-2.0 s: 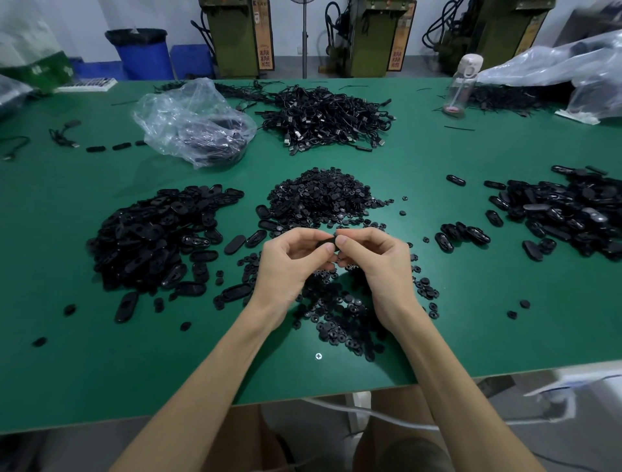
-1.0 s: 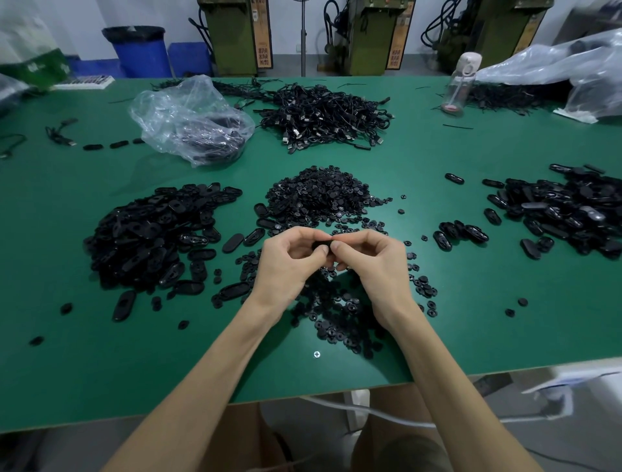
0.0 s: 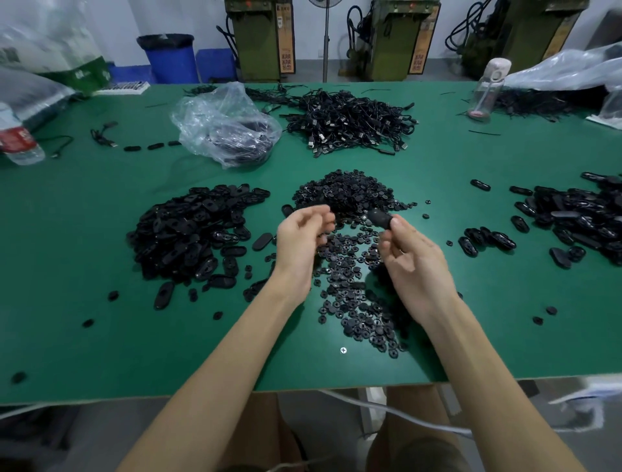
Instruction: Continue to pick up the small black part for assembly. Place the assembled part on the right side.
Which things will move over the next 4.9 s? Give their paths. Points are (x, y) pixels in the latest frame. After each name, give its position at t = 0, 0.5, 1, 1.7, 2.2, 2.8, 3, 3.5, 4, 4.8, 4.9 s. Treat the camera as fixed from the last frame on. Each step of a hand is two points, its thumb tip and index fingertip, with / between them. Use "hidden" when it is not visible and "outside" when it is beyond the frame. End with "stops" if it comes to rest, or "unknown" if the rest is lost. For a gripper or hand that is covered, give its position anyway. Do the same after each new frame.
black oval plastic shell: (380, 218) (466, 228) hidden hidden hidden hidden hidden hidden hidden hidden hidden
small black round button: hidden hidden hidden (394, 248) (382, 240) (364, 236) (363, 238) (363, 237) (366, 239) hidden hidden
left hand: (319, 222)/(329, 212) (216, 213)/(213, 197) (225, 179)/(221, 185) (357, 243)/(368, 231) (353, 233)/(360, 226) (348, 235)/(358, 225) (355, 235)/(357, 233) (351, 231)/(363, 231) stops
right hand: (391, 226)/(384, 219) (471, 233)/(469, 228) (454, 243)/(455, 237) (399, 251)/(395, 244) (383, 240)/(384, 232) (367, 243)/(367, 231) (365, 245)/(366, 233) (365, 243)/(369, 232) (368, 246)/(371, 234) (364, 247)/(373, 231) (363, 247)/(373, 232)

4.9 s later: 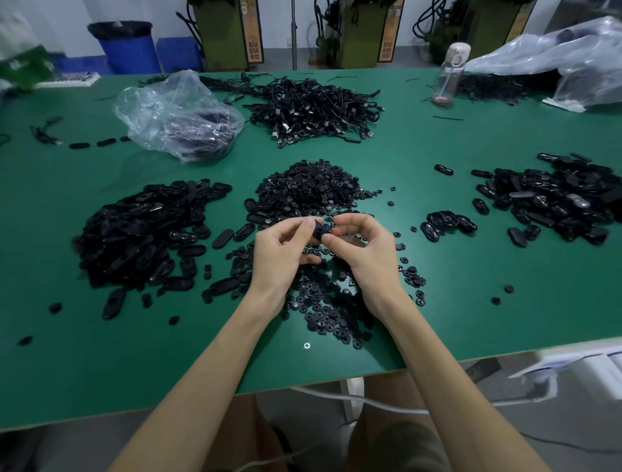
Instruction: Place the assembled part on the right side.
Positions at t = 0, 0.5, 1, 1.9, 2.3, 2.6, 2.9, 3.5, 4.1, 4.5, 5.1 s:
black oval plastic shell: (321, 230) (325, 228) (325, 229) (329, 229) (326, 228) (326, 229) (327, 230) (319, 236) (320, 234) (344, 216) (430, 215)
left hand: (309, 221)/(321, 220) (317, 227)/(326, 223) (316, 228)/(323, 221) (318, 231)/(323, 222) (320, 232)/(322, 225) (320, 233)/(322, 223) (322, 233)/(324, 224) (319, 243)/(322, 233) (319, 240)/(320, 230) (285, 211)/(291, 201) (150, 218)/(139, 204)
right hand: (325, 239)/(335, 222) (327, 238)/(338, 223) (331, 237)/(335, 225) (332, 231)/(340, 219) (329, 233)/(334, 226) (331, 233)/(332, 224) (335, 234)/(332, 224) (327, 241)/(328, 233) (329, 238)/(331, 233) (352, 222)/(351, 216) (436, 219)/(436, 213)

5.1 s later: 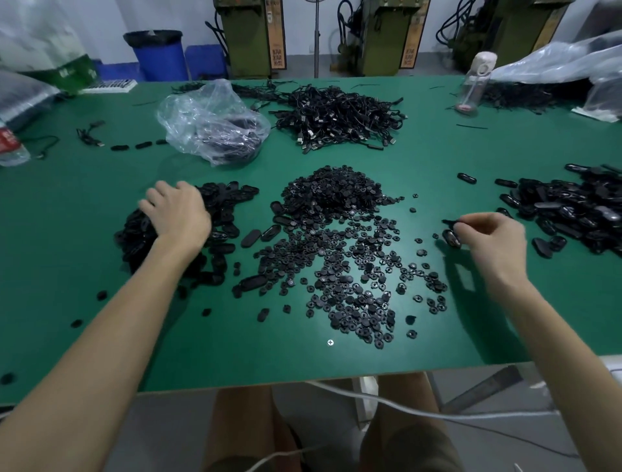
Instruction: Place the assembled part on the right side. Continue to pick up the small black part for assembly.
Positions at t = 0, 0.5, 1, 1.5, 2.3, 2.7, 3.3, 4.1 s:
black oval plastic shell: hidden hidden (337, 229) (354, 236) (355, 233) (341, 232) (345, 230) (351, 235)
small black round button: hidden hidden hidden (392, 262) (361, 234) (360, 234) (356, 236) hidden
left hand: (185, 217)/(176, 204) (185, 201)/(194, 194) (329, 228)/(333, 227) (356, 234)/(357, 227) (351, 236)/(355, 228) (344, 241)/(341, 219) (344, 239)/(345, 221) (345, 238)/(340, 226)
right hand: (459, 227)/(459, 221) (466, 230)/(460, 226) (459, 214)/(446, 212) (392, 260)/(396, 260) (362, 240)/(365, 232) (363, 239)/(369, 224) (358, 242)/(365, 226) (360, 241)/(372, 226)

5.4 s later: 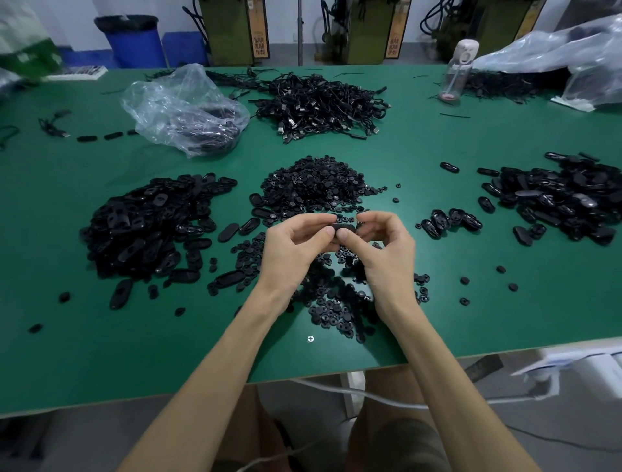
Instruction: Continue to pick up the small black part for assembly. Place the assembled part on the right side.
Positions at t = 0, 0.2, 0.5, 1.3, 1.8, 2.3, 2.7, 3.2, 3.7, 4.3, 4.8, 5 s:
black oval plastic shell: (342, 229) (342, 229) (339, 232) (332, 233) (366, 206) (457, 220) hidden hidden hidden hidden hidden hidden
black oval plastic shell: hidden hidden hidden hidden hidden hidden (193, 211) (220, 215) (220, 209) (336, 228) (335, 227) (330, 224)
small black round button: hidden hidden hidden hidden hidden hidden hidden (355, 244) (359, 237) (348, 225) stops
left hand: (331, 232)/(333, 219) (333, 233)/(336, 223) (336, 239)/(336, 230) (333, 240)/(332, 229) (290, 210)/(302, 202) (183, 221)/(162, 219) (192, 217)/(185, 212) (231, 220)/(212, 214) (221, 207)/(226, 205) (329, 237)/(332, 226) (330, 236)/(333, 218) (326, 232)/(330, 207)
right hand: (341, 233)/(357, 220) (338, 233)/(347, 228) (343, 235)/(344, 232) (342, 238)/(344, 235) (377, 212)/(376, 207) (456, 229)/(452, 224) (391, 238)/(400, 224) (356, 243)/(359, 248) (364, 236)/(364, 240) (352, 228)/(348, 220) (355, 229)/(347, 221) (349, 230)/(347, 217)

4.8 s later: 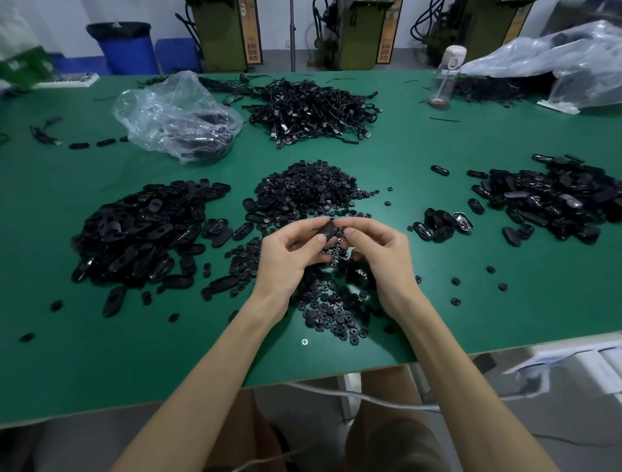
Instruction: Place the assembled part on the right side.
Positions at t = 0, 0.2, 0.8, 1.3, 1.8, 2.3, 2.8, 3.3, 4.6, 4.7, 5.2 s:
black oval plastic shell: (328, 231) (323, 228) (319, 230) (326, 230) (330, 232) (328, 231) (330, 236) (330, 239) (319, 236) (327, 227) (375, 215)
small black round button: (342, 230) (338, 229) (330, 233) hidden hidden hidden hidden hidden hidden hidden hidden
left hand: (322, 239)/(326, 222) (318, 236)/(322, 211) (318, 233)/(311, 227) (319, 233)/(316, 232) (328, 236)/(322, 238) (326, 236)/(330, 225) (332, 243)/(330, 233) (330, 244)/(326, 235) (325, 238)/(326, 229) (326, 228)/(327, 215) (228, 216)/(240, 198)
right hand: (347, 233)/(339, 225) (341, 233)/(339, 221) (333, 238)/(337, 232) (333, 238)/(333, 233) (337, 237)/(341, 233) (334, 234)/(337, 236) (339, 235)/(338, 238) (339, 241)/(338, 235) (337, 240)/(337, 234) (343, 232)/(343, 224) (387, 220)/(388, 214)

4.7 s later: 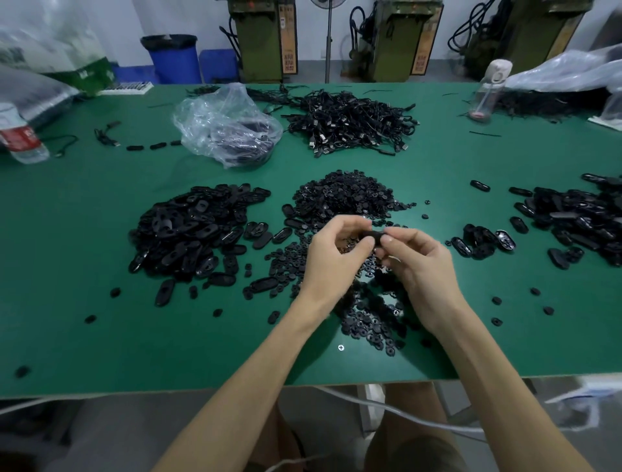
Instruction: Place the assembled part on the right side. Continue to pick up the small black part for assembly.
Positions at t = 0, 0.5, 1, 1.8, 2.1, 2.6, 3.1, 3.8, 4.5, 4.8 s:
black oval plastic shell: (373, 237) (419, 228) (505, 239) stops
black oval plastic shell: hidden hidden hidden (349, 231) (358, 232) (355, 228) (347, 222) (346, 223) (363, 230) (367, 234)
small black round button: hidden hidden hidden (391, 254) (379, 234) (383, 230) (377, 232) (375, 231) (372, 235) hidden
left hand: (367, 238)/(369, 225) (271, 220)/(282, 204) (213, 229)/(201, 231) (346, 226)/(344, 225) (355, 227)/(354, 221) (354, 225)/(354, 220) (350, 233)/(341, 223) (349, 225)/(350, 223) (352, 229)/(364, 232) (358, 231)/(367, 234)
right hand: (382, 243)/(383, 234) (427, 234)/(429, 227) (507, 248)/(507, 243) (390, 253)/(395, 258) (380, 237)/(386, 234) (383, 234)/(386, 229) (378, 238)/(381, 225) (375, 237)/(376, 232) (373, 240)/(377, 237) (374, 240)/(377, 239)

